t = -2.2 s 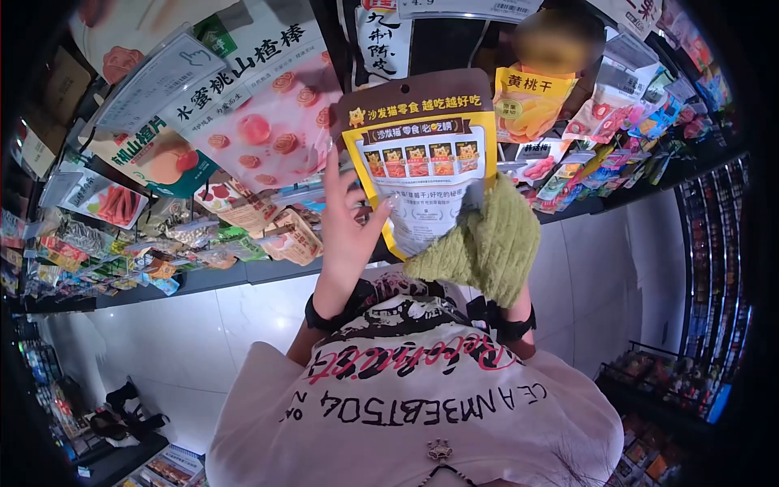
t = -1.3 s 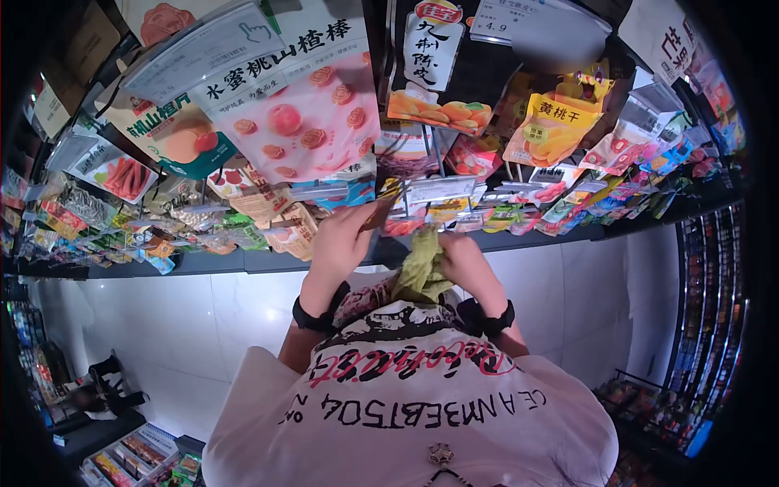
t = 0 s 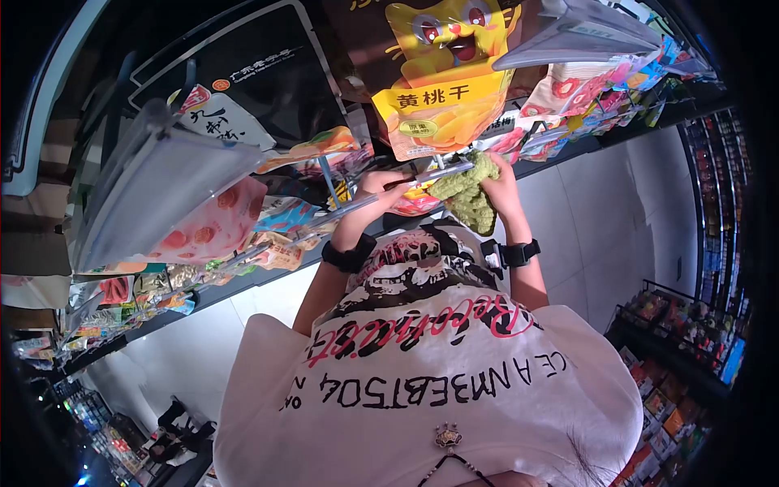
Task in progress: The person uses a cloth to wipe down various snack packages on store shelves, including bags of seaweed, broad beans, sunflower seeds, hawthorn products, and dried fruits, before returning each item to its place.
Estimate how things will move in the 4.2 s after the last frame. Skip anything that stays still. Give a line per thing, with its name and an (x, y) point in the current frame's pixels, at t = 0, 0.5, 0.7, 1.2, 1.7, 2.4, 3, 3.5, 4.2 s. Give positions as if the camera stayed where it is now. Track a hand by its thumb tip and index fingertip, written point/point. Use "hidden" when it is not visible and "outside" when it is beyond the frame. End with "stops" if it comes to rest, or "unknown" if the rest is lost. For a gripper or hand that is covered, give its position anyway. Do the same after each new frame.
green cleaning cloth: (467, 190) (473, 181) (473, 178) (495, 172) (569, 179) (591, 186) (583, 186) (606, 192) (575, 209)
yellow and brown snack bag: (416, 195) (427, 179) (431, 178) (412, 171) (426, 157) (446, 139) stops
white preserved plum bag: (499, 131) (499, 131) (499, 131) (499, 131) (499, 131) (503, 135) (515, 194) (550, 222) (599, 172)
left hand: (408, 185)/(409, 177) (406, 173)/(404, 171) (405, 174)/(403, 168) (389, 156)/(386, 150) (422, 190)/(411, 188) (494, 156)/(485, 161) (484, 204)/(482, 211) (542, 250)/(536, 243) (587, 221)/(580, 210)
right hand: (478, 174)/(476, 164) (475, 159)/(473, 145) (476, 159)/(473, 142) (506, 170)/(505, 147) (588, 184)/(576, 171) (610, 181)/(596, 172) (598, 176)/(582, 170) (612, 222)/(620, 196) (587, 231)/(584, 216)

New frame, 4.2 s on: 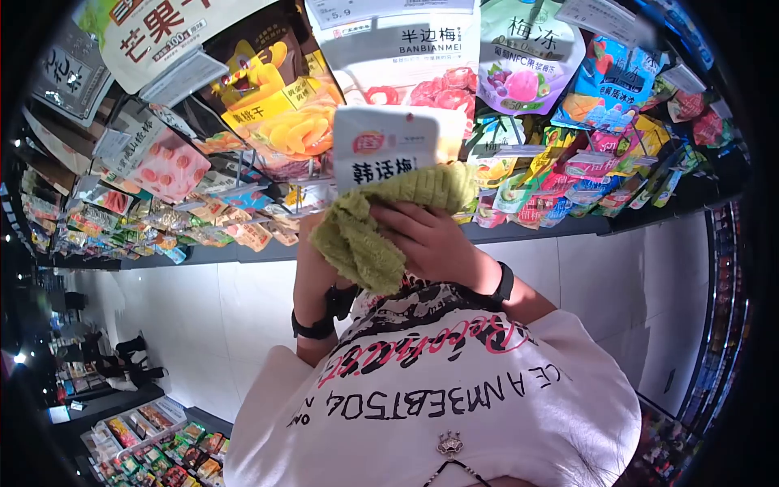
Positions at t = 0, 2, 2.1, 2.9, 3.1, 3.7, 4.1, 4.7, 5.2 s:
green cleaning cloth: (377, 222) (365, 240) (368, 232) (400, 202) (404, 233) (422, 196) (449, 164) (455, 151) (453, 142)
white preserved plum bag: (385, 177) (307, 152) (310, 145) (382, 232) (372, 228) (390, 215) (412, 191) (416, 171) (414, 167)
left hand: (358, 226)/(358, 215) (311, 225)/(344, 191) (312, 223)/(346, 187) (373, 196)/(376, 183) (355, 189)/(365, 189) (357, 203)/(353, 208) (377, 183)/(378, 182) (362, 188)/(360, 171) (354, 199)/(360, 191)
right hand: (402, 254)/(385, 230) (384, 257)/(371, 203) (383, 255)/(370, 203) (386, 230)/(390, 231) (388, 220)/(394, 237) (418, 210)/(416, 203) (433, 176)/(432, 175) (437, 149)/(434, 146) (434, 140)/(433, 135)

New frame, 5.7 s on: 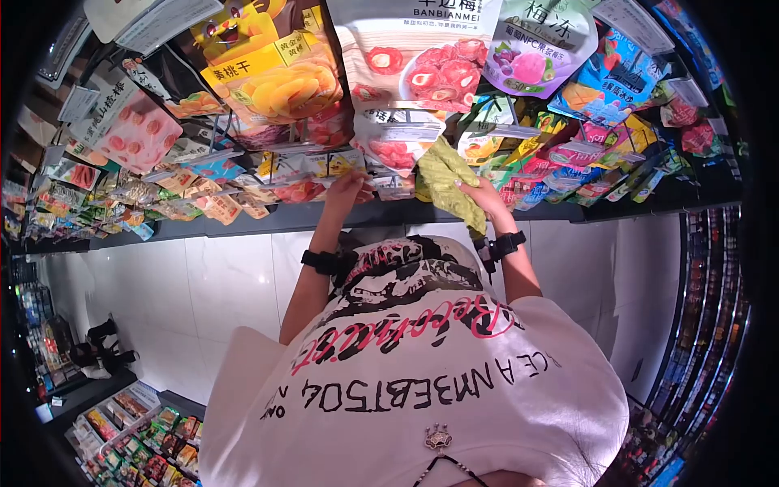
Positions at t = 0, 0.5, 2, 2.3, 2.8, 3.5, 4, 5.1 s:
green cleaning cloth: (449, 183) (496, 171) (434, 242) (441, 244) (309, 299) (327, 319) (399, 250) (403, 252)
green and yellow plum jelly pouch: (486, 131) (486, 131) (395, 210) (352, 231) (308, 235) (320, 234) (345, 238) (457, 205)
left hand: (358, 178)/(367, 176) (369, 185)/(376, 185) (383, 221)/(393, 213) (343, 233)/(352, 221) (287, 240)/(305, 231) (306, 249)/(313, 236) (338, 257)/(336, 237) (382, 290)/(363, 245)
right hand: (457, 185)/(454, 181) (504, 165)/(502, 155) (443, 238)/(435, 227) (463, 243)/(468, 225) (331, 334)/(312, 326) (351, 331)/(332, 315) (404, 297)/(410, 268) (434, 249)/(434, 234)

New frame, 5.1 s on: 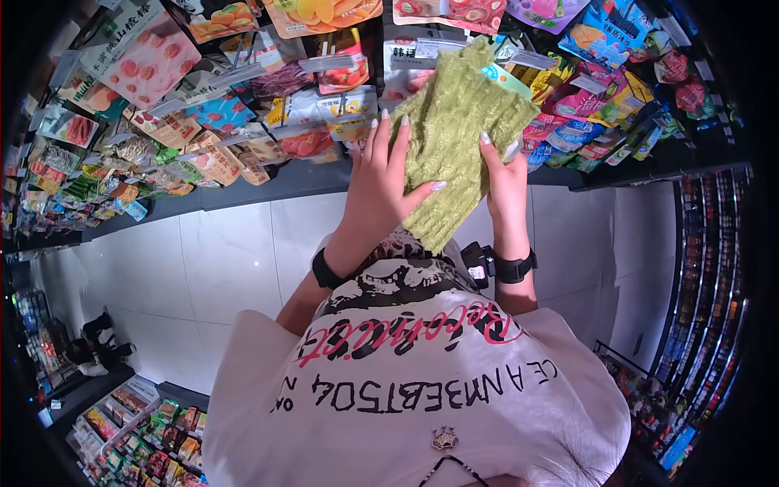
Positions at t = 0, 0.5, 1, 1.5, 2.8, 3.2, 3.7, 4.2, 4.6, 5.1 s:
green cleaning cloth: (453, 140) (396, 133) (444, 143) (436, 160) (372, 114) (381, 112) (481, 77) (485, 48) (492, 48) (482, 50)
green and yellow plum jelly pouch: (497, 103) (457, 130) (507, 123) (535, 136) (424, 176) (430, 156) (508, 109) (510, 79) stops
left hand: (431, 184)/(415, 126) (382, 145)/(375, 134) (437, 153)/(426, 139) (419, 161)/(421, 155) (362, 127)/(368, 115) (417, 124)/(409, 116) (500, 84)/(492, 82) (501, 54)/(492, 49) (508, 54)/(498, 48) (498, 54)/(487, 48)
right hand: (483, 139)/(478, 130) (468, 147)/(445, 137) (509, 152)/(490, 147) (531, 181)/(520, 168) (454, 175)/(446, 179) (453, 156)/(448, 154) (525, 97)/(523, 99) (530, 66)/(525, 64) (530, 66)/(524, 65) (565, 107)/(559, 107)

